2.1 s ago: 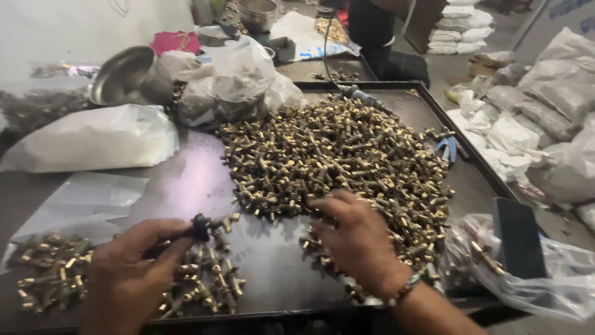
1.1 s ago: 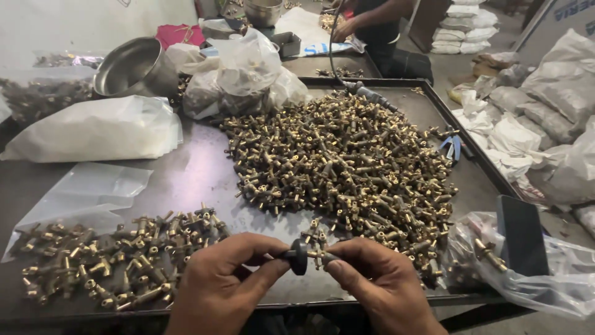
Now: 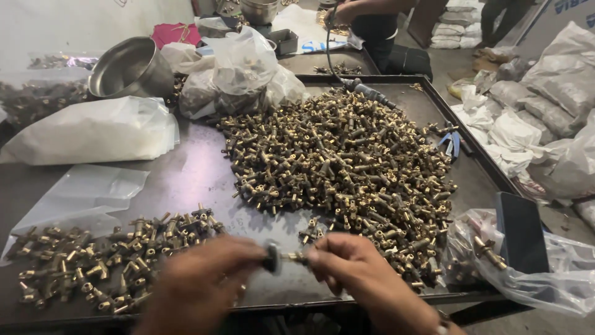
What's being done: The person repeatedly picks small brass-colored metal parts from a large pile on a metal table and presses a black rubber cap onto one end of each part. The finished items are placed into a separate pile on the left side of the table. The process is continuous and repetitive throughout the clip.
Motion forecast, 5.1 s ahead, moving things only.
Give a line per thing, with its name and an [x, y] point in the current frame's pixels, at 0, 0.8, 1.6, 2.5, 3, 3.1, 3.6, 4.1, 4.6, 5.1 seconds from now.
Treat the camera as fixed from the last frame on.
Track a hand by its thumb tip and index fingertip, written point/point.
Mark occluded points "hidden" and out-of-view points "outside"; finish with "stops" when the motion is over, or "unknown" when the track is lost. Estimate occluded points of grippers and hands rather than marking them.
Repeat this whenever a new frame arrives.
black round knob cap: [271, 258] [266, 236] [313, 260] [211, 217] [290, 241] [301, 242] [321, 249] [315, 259] [322, 266] [316, 264]
brass valve part: hidden [314, 224] [328, 256] [243, 249] hidden hidden hidden hidden hidden hidden
brass valve part: hidden hidden hidden hidden [327, 233] [328, 244] [337, 251] [336, 258] [335, 268] [332, 266]
left hand: [253, 273]/[260, 253] [255, 247]/[254, 231] [300, 264]/[304, 258] [196, 231]/[189, 214] [278, 252]/[279, 237] [288, 253]/[288, 237] [309, 259]/[309, 245] [305, 266]/[306, 253] [309, 277]/[314, 263] [303, 275]/[303, 260]
right hand: [311, 257]/[315, 270] [326, 223]/[320, 216] [332, 265]/[323, 255] [329, 233]/[304, 229] [335, 238]/[330, 228] [336, 249]/[331, 239] [351, 245]/[343, 259] [345, 257]/[333, 253] [338, 259]/[333, 274] [332, 249]/[326, 274]

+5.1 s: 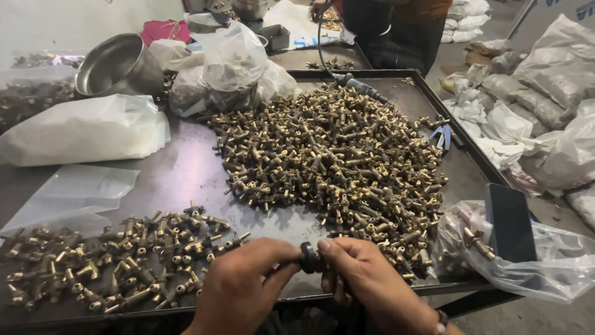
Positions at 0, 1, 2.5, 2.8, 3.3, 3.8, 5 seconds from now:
black round knob cap: [308, 258] [263, 243] [300, 261] [277, 264] [257, 241] [254, 235] [301, 263]
brass valve part: hidden [330, 250] [317, 263] [312, 256] hidden hidden hidden
brass valve part: hidden hidden hidden hidden hidden [357, 270] [330, 258]
left hand: [295, 268]/[295, 254] [254, 253]/[253, 241] [288, 270]/[289, 253] [262, 277]/[263, 263] [249, 250]/[243, 237] [246, 241]/[241, 231] [288, 275]/[288, 264]
right hand: [324, 243]/[318, 267] [331, 259]/[332, 247] [323, 258]/[320, 271] [325, 249]/[320, 269] [348, 233]/[341, 220] [365, 277]/[360, 262] [338, 258]/[331, 254]

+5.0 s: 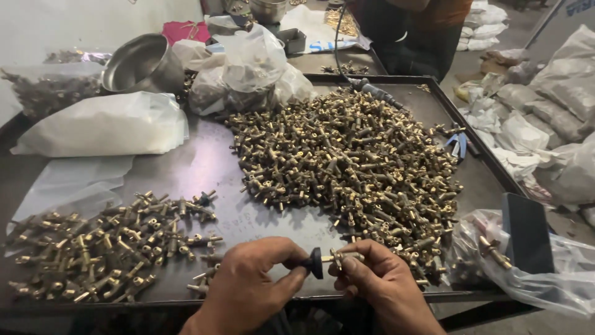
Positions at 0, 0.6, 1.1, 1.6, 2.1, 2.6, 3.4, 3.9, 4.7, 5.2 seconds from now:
black round knob cap: [315, 263] [317, 278] [292, 251] [215, 225] [245, 232] [288, 239] [303, 268] [229, 237] [281, 245] [284, 267]
brass valve part: [341, 261] [337, 276] [324, 247] hidden hidden hidden hidden hidden hidden hidden
brass valve part: hidden hidden hidden hidden [279, 204] [310, 239] [319, 263] [309, 231] [204, 235] [204, 235]
brass valve part: hidden hidden hidden hidden [283, 228] [283, 228] [283, 228] [283, 228] [306, 242] [303, 263]
left hand: [302, 274]/[302, 263] [304, 274]/[308, 269] [281, 270]/[285, 254] [206, 240]/[198, 223] [235, 248]/[231, 236] [278, 252]/[278, 236] [290, 269]/[295, 264] [218, 252]/[212, 234] [273, 257]/[272, 242] [271, 269]/[276, 266]
right hand: [349, 261]/[342, 257] [342, 287]/[336, 270] [328, 244]/[321, 252] [274, 184]/[254, 188] [291, 212]/[294, 211] [326, 236]/[316, 247] [321, 273]/[316, 261] [317, 224]/[308, 237] [315, 233]/[312, 233] [311, 272]/[311, 261]

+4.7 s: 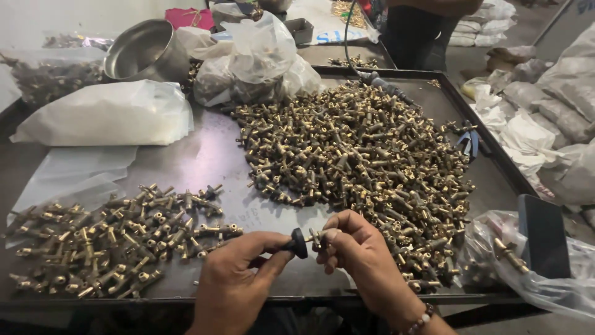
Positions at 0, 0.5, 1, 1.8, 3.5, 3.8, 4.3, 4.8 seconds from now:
black round knob cap: [297, 244] [300, 265] [282, 245] [257, 230] hidden [289, 238] [297, 242] [300, 244]
brass valve part: [321, 240] [318, 262] [321, 237] hidden hidden hidden hidden hidden
left hand: [289, 256]/[288, 240] [286, 267]/[291, 264] [269, 255]/[269, 244] [248, 242]/[243, 227] unknown
right hand: [331, 232]/[327, 231] [327, 272]/[327, 261] [333, 233]/[328, 239] [287, 229]/[296, 219] [313, 238]/[308, 193] [374, 183]/[375, 168] [408, 212]/[379, 213] [464, 277]/[436, 265]

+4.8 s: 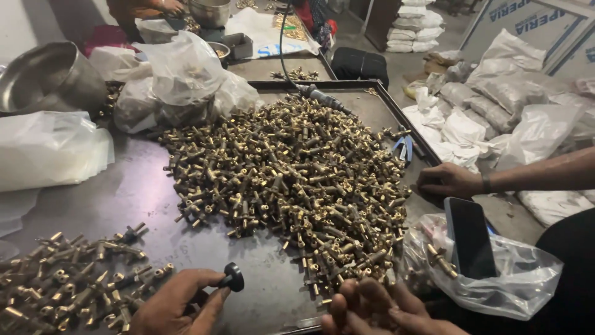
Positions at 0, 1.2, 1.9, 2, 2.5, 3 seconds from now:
black round knob cap: [233, 277] [218, 266] [230, 276] [231, 280] [230, 282] [249, 287]
left hand: [224, 292]/[217, 274] [212, 280]/[203, 268] [222, 291]/[219, 279] [222, 292]/[218, 279] [224, 290]/[218, 280] [242, 292]/[234, 280]
right hand: [397, 291]/[367, 284] [273, 292]/[284, 286] [316, 270]/[327, 236] [326, 264]/[332, 245] [337, 261]/[339, 248] [334, 266]/[328, 252]

